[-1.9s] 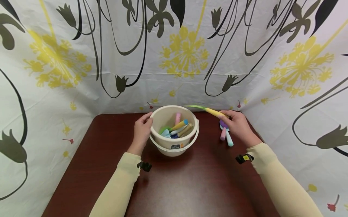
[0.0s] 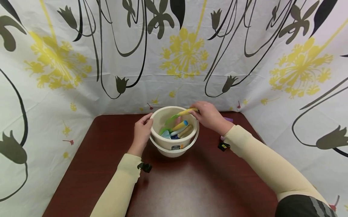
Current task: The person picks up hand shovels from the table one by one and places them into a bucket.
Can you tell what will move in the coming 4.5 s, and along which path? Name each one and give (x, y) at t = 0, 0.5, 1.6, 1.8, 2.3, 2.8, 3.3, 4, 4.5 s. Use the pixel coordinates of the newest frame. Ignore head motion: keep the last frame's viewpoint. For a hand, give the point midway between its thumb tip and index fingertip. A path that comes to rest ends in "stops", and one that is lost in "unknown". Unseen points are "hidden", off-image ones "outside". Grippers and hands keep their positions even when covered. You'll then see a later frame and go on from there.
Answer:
green shovel with yellow handle: (179, 115) (175, 114) (174, 119) (174, 119) (174, 120) stops
right hand: (193, 112) (186, 112) (178, 113) (178, 113) (175, 112) (172, 111) (171, 111) (173, 114) (177, 111)

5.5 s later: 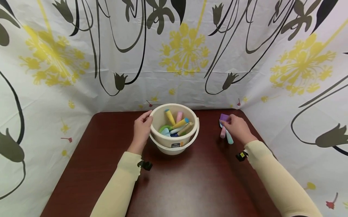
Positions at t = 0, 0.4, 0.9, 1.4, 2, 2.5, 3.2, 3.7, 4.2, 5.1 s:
purple shovel with pink handle: (224, 126) (225, 126) (224, 126) (225, 126) (227, 125) (228, 123) (228, 116) (223, 109) (217, 106) (203, 110)
right hand: (227, 122) (227, 130) (225, 135) (230, 133) (232, 129) (233, 127) (235, 121) (233, 114) (229, 111) (215, 113)

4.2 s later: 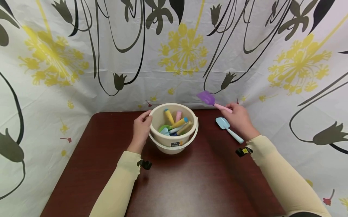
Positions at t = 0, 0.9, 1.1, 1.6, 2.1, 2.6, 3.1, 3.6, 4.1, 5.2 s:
purple shovel with pink handle: (216, 105) (202, 108) (198, 110) (191, 115) (185, 119) (180, 123) (175, 126) (173, 128) (172, 130) (175, 133)
right hand: (227, 110) (214, 113) (212, 114) (204, 118) (198, 120) (193, 123) (187, 127) (185, 128) (183, 128) (181, 134)

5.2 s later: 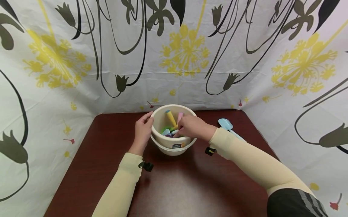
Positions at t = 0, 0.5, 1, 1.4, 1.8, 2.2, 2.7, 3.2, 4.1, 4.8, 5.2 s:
light blue shovel: (231, 131) (231, 131) (231, 131) (231, 131) (231, 131) (228, 129) (229, 129) (230, 129) (230, 128) (230, 127) (230, 124)
right hand: (182, 136) (183, 127) (206, 115) (227, 122) (240, 132) (244, 136) (243, 137) (242, 138) (243, 134) (244, 131) (244, 128)

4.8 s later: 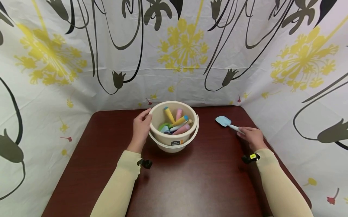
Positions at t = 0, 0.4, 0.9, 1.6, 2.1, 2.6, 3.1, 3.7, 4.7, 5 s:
light blue shovel: (230, 125) (229, 123) (227, 116) (222, 105) (211, 102) (202, 103) (194, 106) (186, 110) (176, 114) (175, 115)
right hand: (243, 128) (243, 124) (242, 117) (239, 106) (230, 103) (220, 102) (210, 104) (200, 108) (185, 115) (182, 115)

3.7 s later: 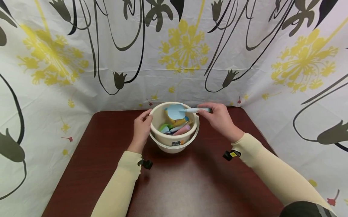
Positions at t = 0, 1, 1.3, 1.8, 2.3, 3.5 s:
light blue shovel: (186, 111) (177, 114) (175, 115) (171, 118) (169, 121) (170, 123)
right hand: (200, 109) (185, 115) (183, 115) (177, 118) (174, 124) (175, 123)

